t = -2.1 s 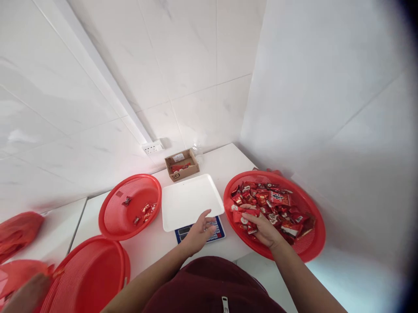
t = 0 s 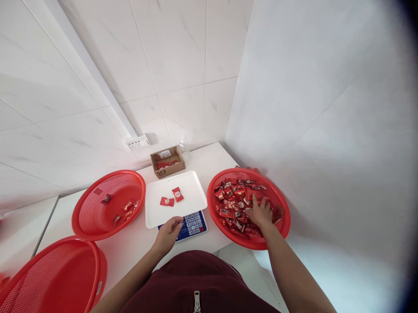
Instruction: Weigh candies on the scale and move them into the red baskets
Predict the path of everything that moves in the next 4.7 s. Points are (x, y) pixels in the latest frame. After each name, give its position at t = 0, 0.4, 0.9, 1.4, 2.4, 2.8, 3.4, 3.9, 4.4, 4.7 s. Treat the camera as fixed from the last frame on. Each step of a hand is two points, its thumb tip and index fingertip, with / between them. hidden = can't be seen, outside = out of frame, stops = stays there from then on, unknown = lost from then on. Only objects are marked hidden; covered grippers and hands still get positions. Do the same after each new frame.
red and yellow candy packet: hidden hidden hidden (255, 216) (195, 235) (168, 192) (160, 191) (166, 192) stops
left hand: (183, 223)/(184, 221) (182, 226)/(183, 223) (182, 229)/(184, 226) (182, 228)/(184, 225) (194, 232)/(193, 226) (164, 198)/(159, 192) (178, 209)/(172, 194) (179, 211)/(177, 199) (181, 226)/(180, 215) (181, 225)/(181, 215)
right hand: (247, 208)/(255, 195) (250, 220)/(255, 203) (246, 211)/(248, 202) (252, 205)/(252, 198) (196, 220)/(198, 228) (213, 216)/(212, 215) (217, 219)/(216, 218) (234, 214)/(235, 207) (242, 223)/(244, 206) (244, 212)/(244, 207)

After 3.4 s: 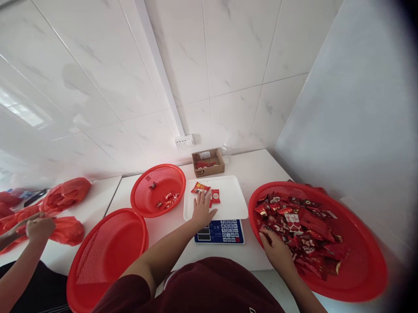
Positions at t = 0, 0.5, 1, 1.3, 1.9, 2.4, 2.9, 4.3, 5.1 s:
handful of small wrapped candies: hidden hidden hidden hidden hidden (308, 237) (301, 234) (235, 239) (205, 207)
left hand: (216, 210)/(211, 193) (216, 212)/(216, 200) (218, 227)/(218, 216) (218, 227)/(218, 216) (218, 229)/(219, 219) (218, 230)/(219, 221) (219, 231)/(220, 222) (238, 244)/(236, 237) (206, 204)/(203, 208)
right hand: (261, 234)/(258, 233) (284, 235)/(285, 226) (294, 249)/(297, 230) (299, 237)/(298, 231) (285, 242)/(295, 229) (293, 232)/(295, 232) (289, 229)/(290, 225) (231, 250)/(233, 254) (257, 233)/(254, 229)

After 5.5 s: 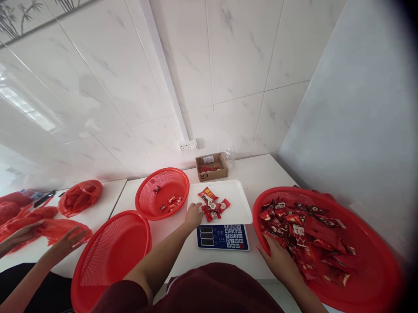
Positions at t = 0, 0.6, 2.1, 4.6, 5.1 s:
red plastic basket: (112, 259) (112, 259) (112, 259) (112, 259) (138, 219)
left hand: (203, 212)/(203, 205) (198, 208)/(200, 209) (217, 214)/(218, 209) (178, 233)/(178, 220) unknown

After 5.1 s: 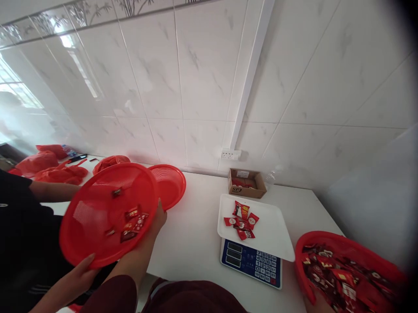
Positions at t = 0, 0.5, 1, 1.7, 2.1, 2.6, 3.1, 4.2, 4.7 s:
red plastic basket: (174, 214) (189, 197) (194, 196) stops
small red candy packet with round logo: (252, 221) (252, 221) (252, 221) (252, 221) (252, 221) (252, 221) (252, 221) (209, 195) hidden
red and yellow candy packet: (241, 210) (241, 210) (241, 210) (241, 210) (241, 210) (241, 210) (244, 207) (206, 196) (202, 200)
handful of small wrapped candies: (242, 226) (242, 226) (242, 225) (241, 223) (239, 219) (208, 197) (209, 208) hidden hidden

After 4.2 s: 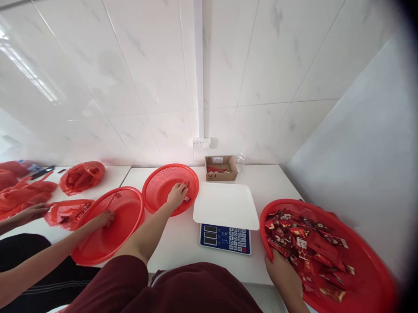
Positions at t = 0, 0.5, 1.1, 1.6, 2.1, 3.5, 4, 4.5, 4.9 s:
red snack packet with black lettering: hidden hidden (324, 243) (309, 233) (292, 226) (251, 229) (239, 213) stops
right hand: (270, 254)/(268, 254) (270, 254)/(268, 254) (277, 240)/(275, 237) (290, 239)/(297, 229) (280, 240)/(281, 223) (261, 237)/(253, 232) (240, 234)/(233, 231) (240, 236)/(241, 245) (241, 233)/(242, 245)

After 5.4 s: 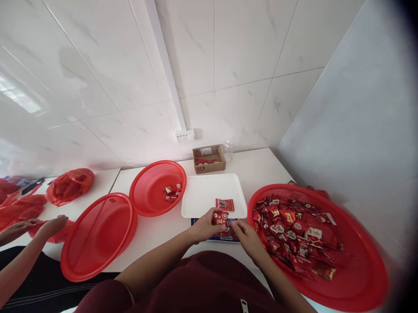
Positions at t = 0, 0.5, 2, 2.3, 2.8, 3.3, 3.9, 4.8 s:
red snack packet with black lettering: (225, 204) (225, 204) (225, 204) (225, 204) (225, 204) (225, 204) (225, 204) (207, 190)
red snack packet with gold pattern: (221, 221) (226, 221) (197, 199) (197, 199) (197, 199) (197, 199) (197, 199) (191, 197)
handful of red candy packets: hidden hidden (288, 235) (305, 236) (247, 219) (239, 222) (243, 226) (246, 227)
red candy packet with white label: hidden hidden hidden hidden (240, 239) (222, 236) (209, 206) (209, 205)
left hand: (228, 230)/(224, 213) (226, 225)/(223, 213) (221, 230)/(219, 224) (221, 231)/(219, 225) (242, 226)/(242, 220) (227, 228)/(225, 221) (211, 208)/(209, 195) (210, 207)/(204, 192)
right hand: (230, 221)/(230, 231) (235, 220)/(237, 231) (292, 243)/(282, 229) (296, 234)/(298, 224) (244, 225)/(246, 212) (238, 222)/(239, 215) (243, 222)/(244, 216) (245, 225)/(246, 219)

